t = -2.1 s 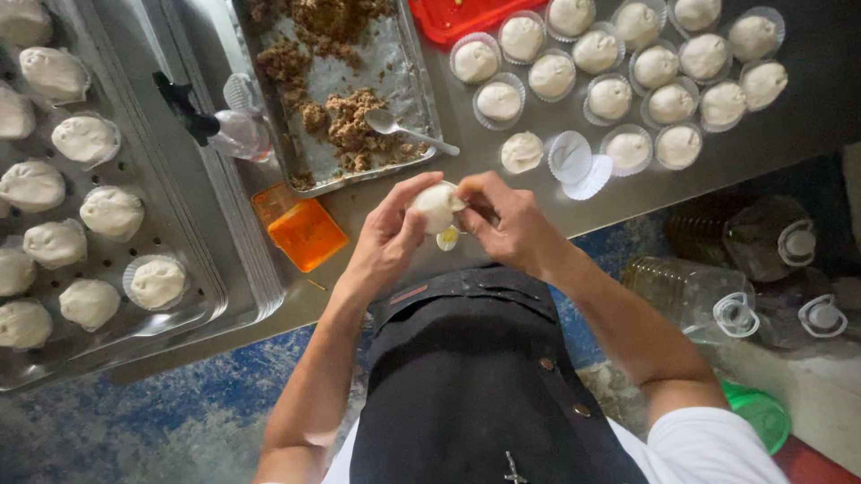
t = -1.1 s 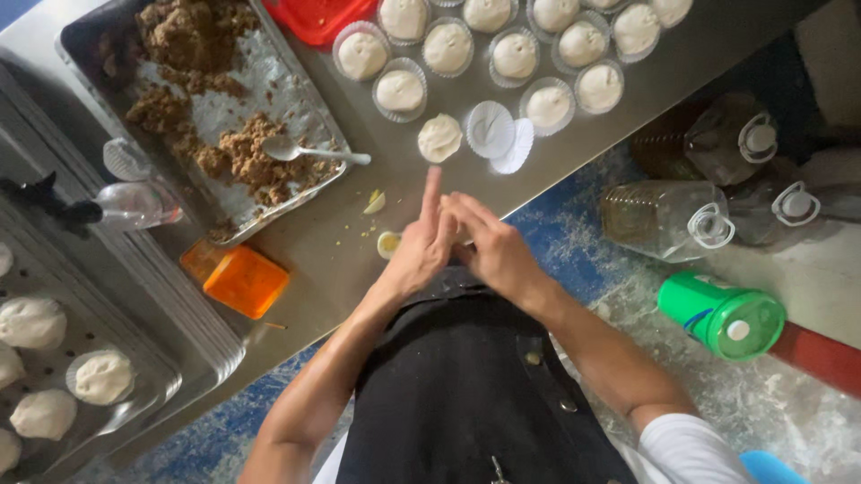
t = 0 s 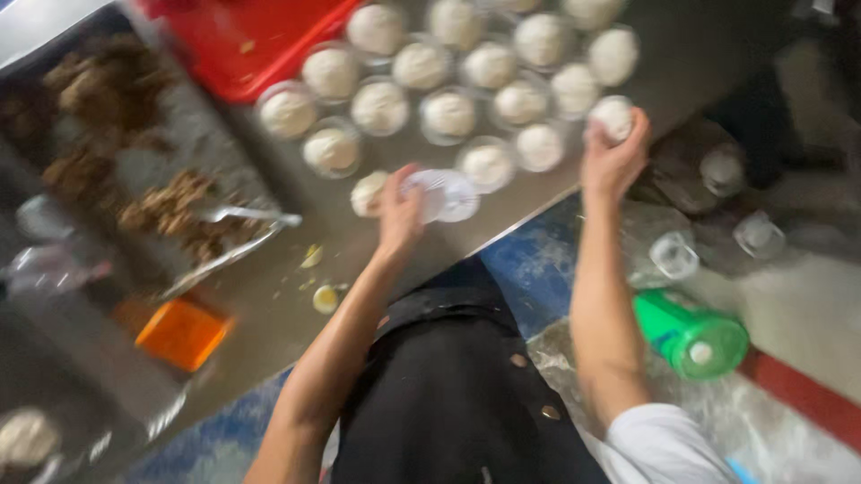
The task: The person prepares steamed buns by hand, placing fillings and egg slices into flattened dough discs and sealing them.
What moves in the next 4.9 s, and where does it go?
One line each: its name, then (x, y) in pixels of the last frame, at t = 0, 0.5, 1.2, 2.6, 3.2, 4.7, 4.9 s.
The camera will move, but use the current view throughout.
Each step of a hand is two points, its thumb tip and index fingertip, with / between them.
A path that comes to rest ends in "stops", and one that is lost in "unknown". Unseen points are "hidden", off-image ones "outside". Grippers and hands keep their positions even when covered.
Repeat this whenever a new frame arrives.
white dough bun: (371, 194) (380, 189) (127, 462) (227, 293) (202, 289) (182, 266) (201, 268)
metal spoon: (246, 214) (246, 214) hidden (215, 202) (274, 213) (258, 187) (253, 238)
white paper liner: (425, 196) (443, 164) stops
left hand: (422, 185)/(414, 166) (329, 215)/(329, 199) (133, 333)/(170, 265) (254, 283)/(252, 268) (231, 277)/(234, 261) (195, 250)/(196, 232) (214, 249)/(212, 235)
right hand: (586, 124)/(634, 101) (381, 189)/(373, 169) (114, 416)/(88, 334) (240, 216)/(210, 204) (269, 215)/(263, 213) (255, 221)/(244, 207) (265, 262)/(253, 245)

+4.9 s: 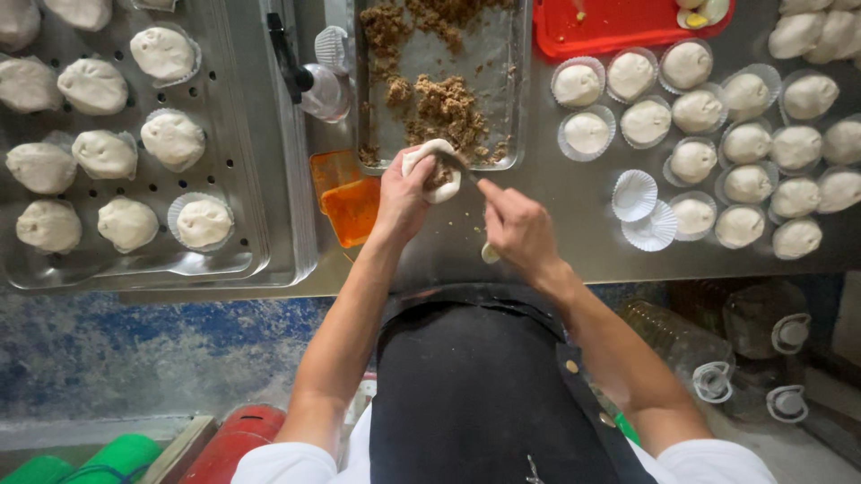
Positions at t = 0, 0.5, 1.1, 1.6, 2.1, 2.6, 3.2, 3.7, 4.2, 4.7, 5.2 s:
white dough bun: (433, 171) (487, 276) (450, 225) (484, 216) (464, 238) (430, 225) (453, 225) (466, 213) (475, 234) (481, 247) (480, 253)
metal spoon: (463, 168) (511, 147) stops
boiled egg slice: (500, 208) (500, 208) (503, 198) (497, 222) (471, 256) (431, 236) (451, 221) (461, 212) (475, 229) hidden hidden
left hand: (428, 159)/(428, 146) (478, 283)/(472, 242) (453, 220)/(450, 201) (485, 208)/(490, 193) (467, 241)/(473, 211) (435, 239)/(437, 199) (460, 233)/(461, 199) (476, 229)/(468, 189) (477, 247)/(486, 210) (484, 247)/(495, 221) (479, 264)/(485, 209)
right hand: (496, 196)/(490, 177) (558, 184)/(557, 176) (500, 198)/(508, 193) (501, 232)/(503, 216) (485, 242)/(486, 232) (495, 207)/(500, 203) (470, 226)/(468, 214) (491, 235)/(498, 223) (500, 241)/(505, 218) (490, 249)/(494, 228) (484, 262)/(482, 246)

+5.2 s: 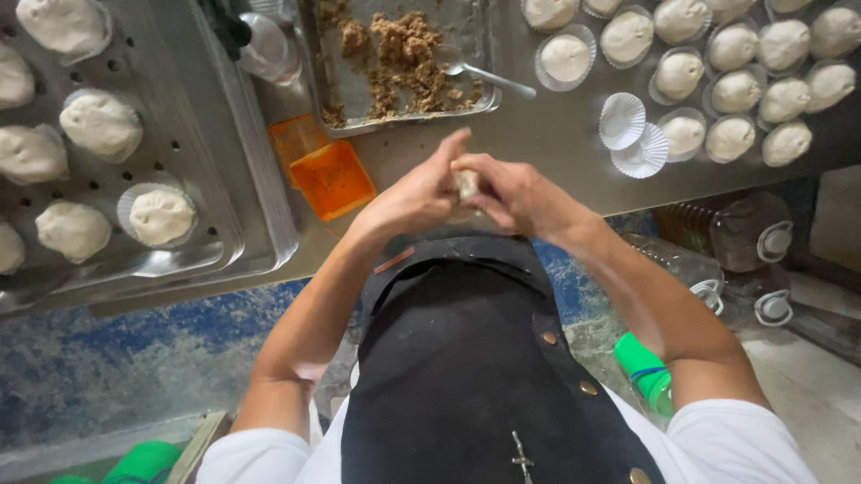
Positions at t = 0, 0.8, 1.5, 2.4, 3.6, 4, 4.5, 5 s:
white dough bun: (465, 188) (444, 146) (433, 176) (445, 149) (597, 160) (560, 118) (747, 83) (799, 110)
white paper liner: (622, 121) (622, 121) (622, 121) (622, 121) (622, 121) (564, 108) (546, 114) (540, 114)
left hand: (466, 201)/(466, 141) (421, 167)/(427, 108) (398, 172)/(453, 144) (408, 132)/(452, 112) (522, 142)/(509, 130) (546, 75)/(554, 99) (527, 75)/(540, 92) (524, 33)/(511, 29)
right hand: (471, 196)/(465, 178) (464, 164)/(471, 141) (463, 190)/(464, 164) (467, 156)/(470, 134) (587, 168)/(612, 145) (575, 122)/(578, 102) (742, 98)/(778, 81) (748, 114)/(752, 102)

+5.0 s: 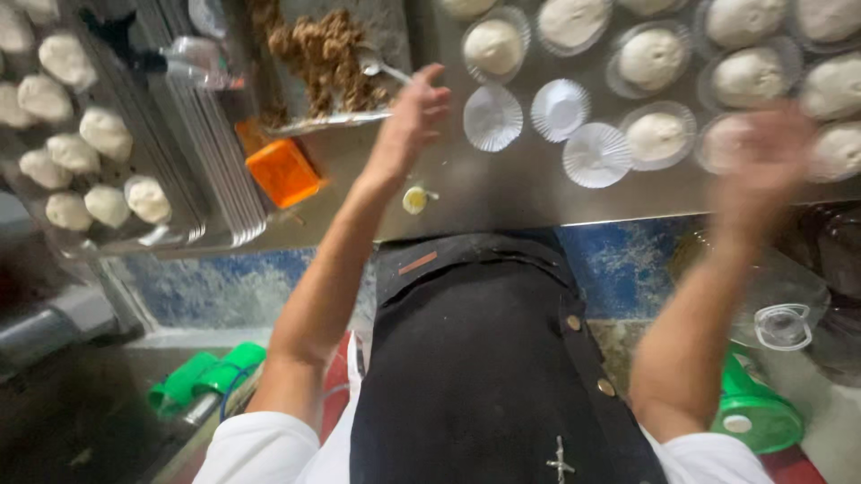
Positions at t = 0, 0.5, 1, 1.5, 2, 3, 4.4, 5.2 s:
white dough bun: (814, 128) outside stops
white dough bun: hidden hidden outside outside (354, 221) (327, 227) (308, 149) (323, 152)
metal spoon: (391, 73) (391, 73) (391, 73) (391, 73) (391, 73) (408, 76) (420, 114) (379, 148)
left hand: (417, 88)/(432, 74) (398, 166)/(423, 169) (501, 134)/(516, 135) (486, 75)/(524, 75) (301, 143)/(375, 94) (315, 216)/(328, 208) (290, 136)/(300, 126) (310, 142)/(316, 129)
right hand: (729, 143)/(739, 127) (519, 149)/(526, 132) outside outside (332, 172)/(366, 99) (391, 98)/(392, 90) (406, 132)/(393, 116) (346, 176)/(329, 150)

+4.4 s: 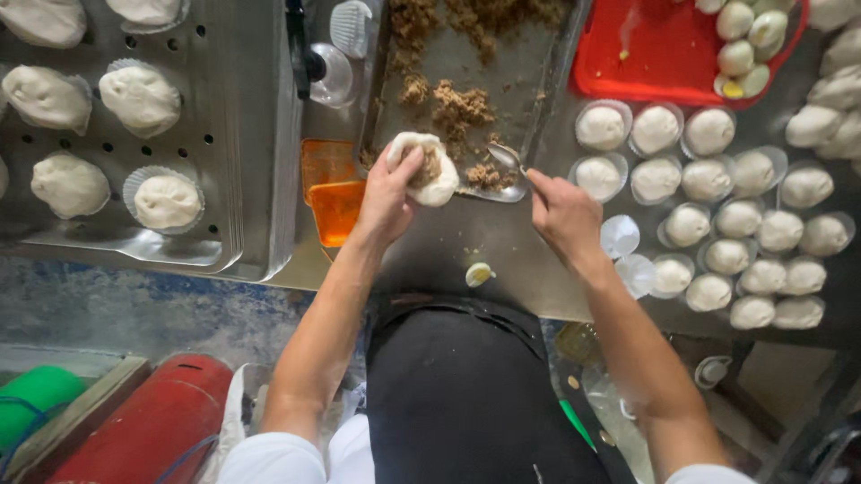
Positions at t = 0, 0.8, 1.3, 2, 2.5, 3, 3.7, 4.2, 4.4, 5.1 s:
white dough bun: (424, 168) (450, 183) (457, 211) (471, 263) (481, 272) (481, 301) (486, 309) (491, 318) (492, 317) (487, 287)
metal spoon: (521, 168) (497, 198) (520, 188) stops
boiled egg slice: (478, 274) (478, 274) (478, 274) (502, 267) (488, 267) (480, 279) (481, 292) hidden hidden hidden
left hand: (415, 150)/(422, 141) (445, 170)/(451, 156) (450, 199)/(459, 186) (478, 261)/(483, 250) (494, 278)/(499, 255) (484, 297)/(499, 274) (482, 316)/(504, 287) (492, 318)/(515, 299) (488, 320)/(514, 300) (477, 283)/(492, 250)
right hand: (534, 194)/(527, 174) (501, 231)/(497, 202) (539, 215)/(542, 193) (504, 276)/(511, 266) (504, 295)/(505, 278) (511, 314)/(517, 297) (510, 323)/(521, 295) (507, 326)/(516, 320) (506, 329)/(511, 313) (498, 321)/(506, 294)

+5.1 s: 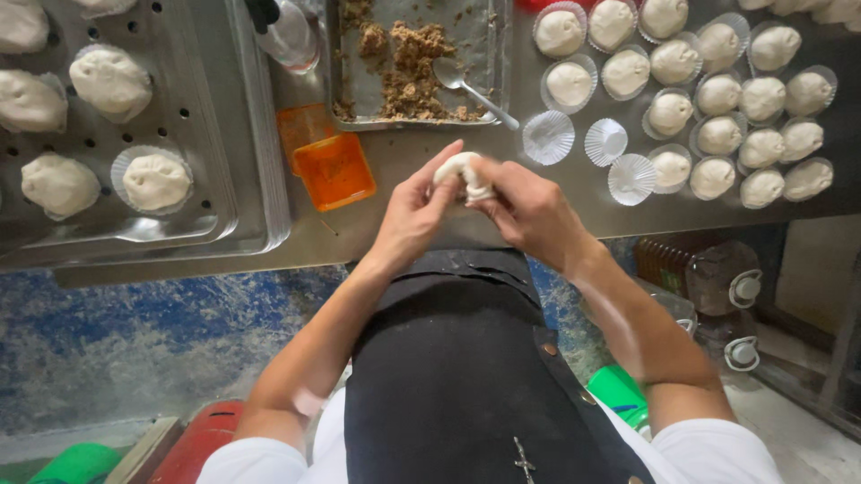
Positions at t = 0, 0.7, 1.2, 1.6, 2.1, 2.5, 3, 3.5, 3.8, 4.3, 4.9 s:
white dough bun: (461, 177) (475, 167) (435, 184) (448, 202) (463, 175) (466, 183) (499, 214) (545, 146) (606, 129) outside outside
white paper liner: (548, 137) (548, 137) (548, 137) (548, 137) (548, 137) (548, 137) (548, 137) (538, 148) (600, 131) hidden hidden
left hand: (454, 182)/(460, 147) (453, 185)/(461, 143) (452, 225)/(434, 148) (446, 202)/(459, 177) (451, 173)/(464, 149) (464, 186)/(468, 150) (485, 191)/(479, 166) (499, 167)/(495, 153) (558, 155)/(550, 141) (735, 168)/(738, 145) (717, 152)/(719, 133)
right hand: (479, 203)/(478, 167) (472, 185)/(478, 163) (467, 198)/(471, 176) (468, 210)/(470, 190) (485, 187)/(490, 171) (483, 199)/(487, 184) (495, 230)/(505, 181) (539, 160)/(546, 127) (589, 142)/(621, 102) outside outside

